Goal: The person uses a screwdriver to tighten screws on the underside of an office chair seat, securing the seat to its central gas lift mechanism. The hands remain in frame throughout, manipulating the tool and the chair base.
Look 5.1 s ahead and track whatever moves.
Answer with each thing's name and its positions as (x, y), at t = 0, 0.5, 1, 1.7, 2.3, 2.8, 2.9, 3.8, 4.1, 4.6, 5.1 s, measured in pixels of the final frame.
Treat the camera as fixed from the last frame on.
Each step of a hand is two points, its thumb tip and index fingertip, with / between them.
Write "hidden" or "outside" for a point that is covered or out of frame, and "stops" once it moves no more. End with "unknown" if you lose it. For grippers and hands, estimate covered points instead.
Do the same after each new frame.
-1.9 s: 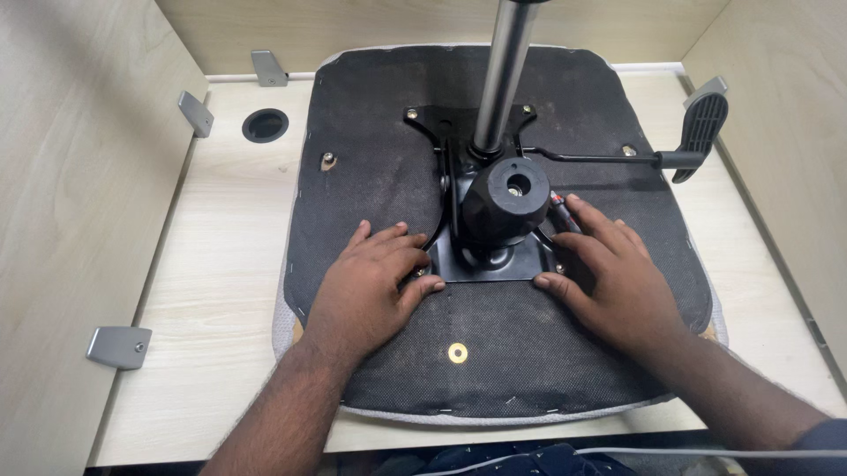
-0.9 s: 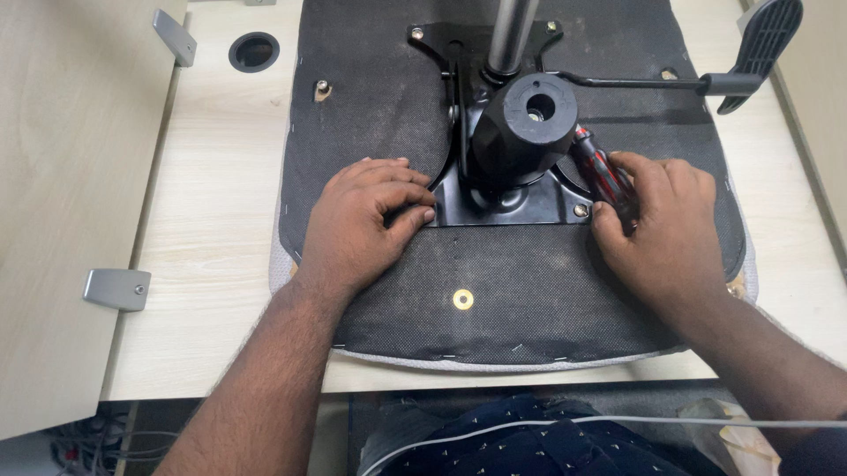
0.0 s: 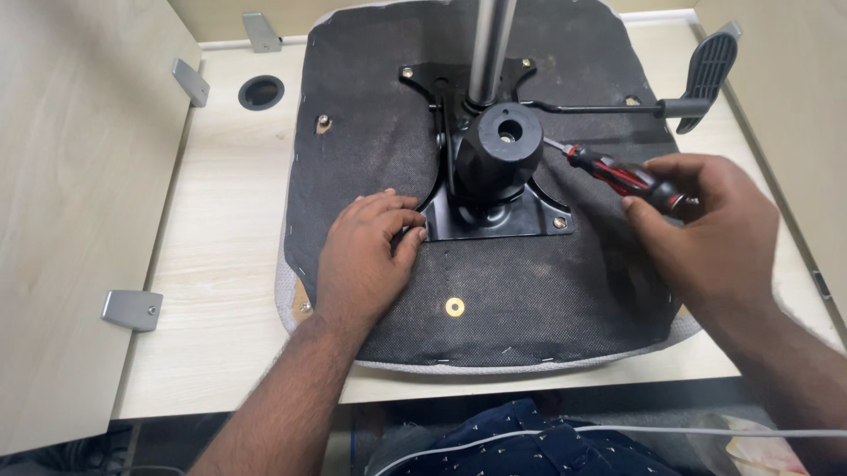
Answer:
red and black screwdriver: (610, 172) (671, 109) (680, 103) (651, 117) (646, 122) (636, 123) (638, 119) (650, 114) stops
left hand: (420, 230)/(418, 225) (419, 235)/(419, 222) (426, 239)/(427, 228) (560, 236)/(555, 208) (565, 221)/(556, 204) stops
right hand: (632, 204)/(658, 170) (713, 91)/(795, 17) (726, 57)/outside (675, 98)/(722, 15) (673, 105)/(711, 25) (669, 128)/(709, 27) (678, 125)/(701, 40) (667, 128)/(712, 37) (657, 131)/(729, 32) (661, 130)/(742, 38) (693, 105)/(741, 33)

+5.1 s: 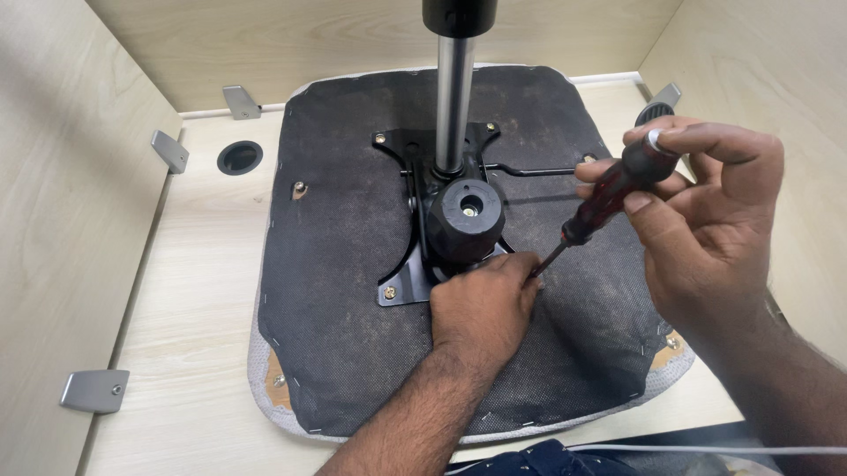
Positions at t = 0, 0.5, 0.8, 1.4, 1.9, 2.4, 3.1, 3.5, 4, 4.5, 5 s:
left hand: (538, 283)/(527, 266) (537, 282)/(529, 263) (539, 284)/(530, 262) (535, 285)/(529, 263) (522, 291)/(523, 268) (531, 299)/(528, 264) (528, 299)/(527, 266) (534, 288)/(547, 230) (535, 288)/(546, 234) (540, 284)/(508, 266) (531, 288)/(513, 292)
right hand: (636, 199)/(667, 142) (651, 187)/(686, 130) (626, 193)/(672, 122) (643, 197)/(665, 130) (616, 202)/(671, 132) (616, 198)/(653, 129) (636, 200)/(675, 127) (641, 189)/(672, 126) (648, 196)/(680, 134) (640, 207)/(667, 143) (644, 207)/(674, 147)

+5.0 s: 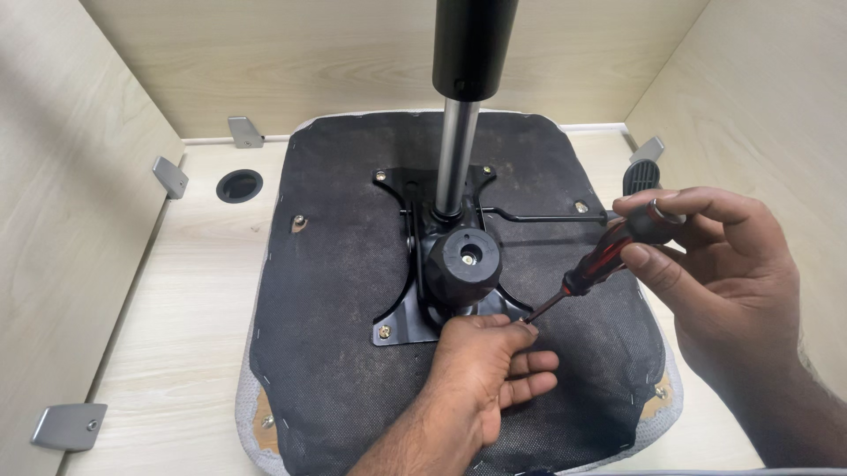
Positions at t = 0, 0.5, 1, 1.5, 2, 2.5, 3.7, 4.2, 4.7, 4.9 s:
red and black screwdriver: (603, 259) (603, 258) (612, 249) (614, 255) (609, 254) (595, 247) (602, 253) (610, 253) (612, 257) (621, 255)
left hand: (526, 331)/(507, 332) (524, 328)/(512, 322) (521, 335)/(515, 322) (517, 344)/(498, 315) (526, 332)/(520, 311) stops
right hand: (636, 262)/(663, 209) (632, 256)/(665, 200) (631, 246)/(681, 186) (636, 239)/(686, 198) (641, 241)/(688, 192) (625, 231)/(658, 168) (652, 242)/(659, 204) (556, 306)/(562, 256) (547, 309)/(549, 294) (552, 308)/(553, 282)

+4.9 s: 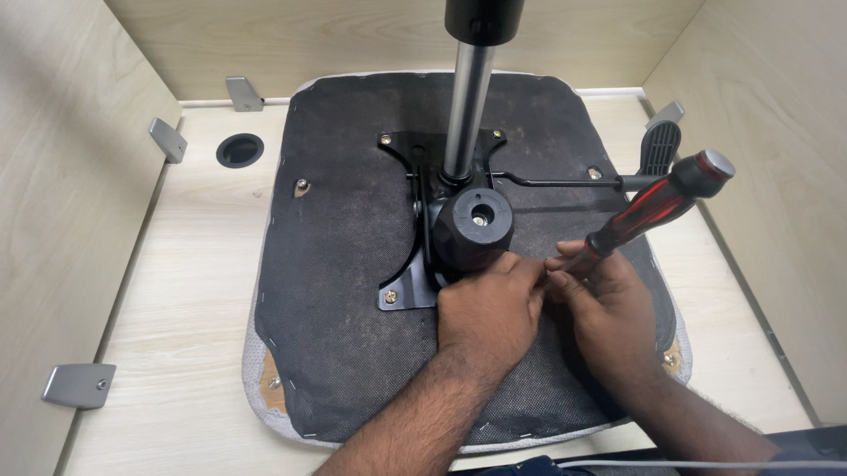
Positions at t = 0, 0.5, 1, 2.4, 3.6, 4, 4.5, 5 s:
red and black screwdriver: (631, 221) (633, 234) (640, 234) (621, 215) (612, 209) (622, 210) stops
right hand: (559, 275)/(560, 249) (557, 275)/(561, 257) (566, 276)/(568, 239) (571, 264)/(572, 230) (591, 245)/(598, 208) (585, 244)/(604, 200) (604, 245)/(619, 190) (610, 245)/(620, 198)

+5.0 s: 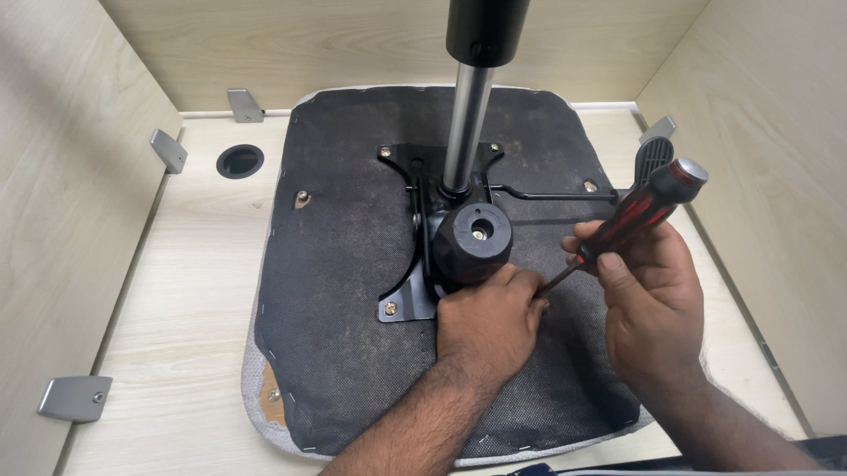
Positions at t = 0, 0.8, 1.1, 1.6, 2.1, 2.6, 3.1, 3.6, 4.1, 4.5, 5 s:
right hand: (609, 258)/(618, 212) (595, 261)/(606, 208) (594, 263)/(603, 213) (583, 260)/(602, 214) (599, 258)/(602, 209) (597, 261)/(608, 215) (582, 269)/(601, 216) (591, 261)/(612, 208) (601, 260)/(608, 206) (592, 266)/(609, 217) (585, 265)/(606, 210)

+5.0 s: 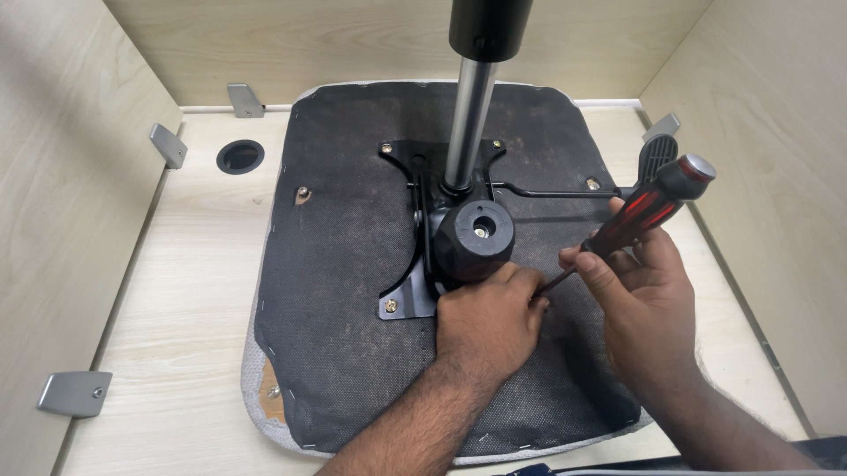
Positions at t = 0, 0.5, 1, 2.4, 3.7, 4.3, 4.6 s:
right hand: (587, 264)/(610, 209) (589, 264)/(609, 211) (596, 268)/(609, 218) (596, 267)/(616, 214) (591, 267)/(613, 210) (592, 266)/(619, 207) (605, 262)/(622, 205)

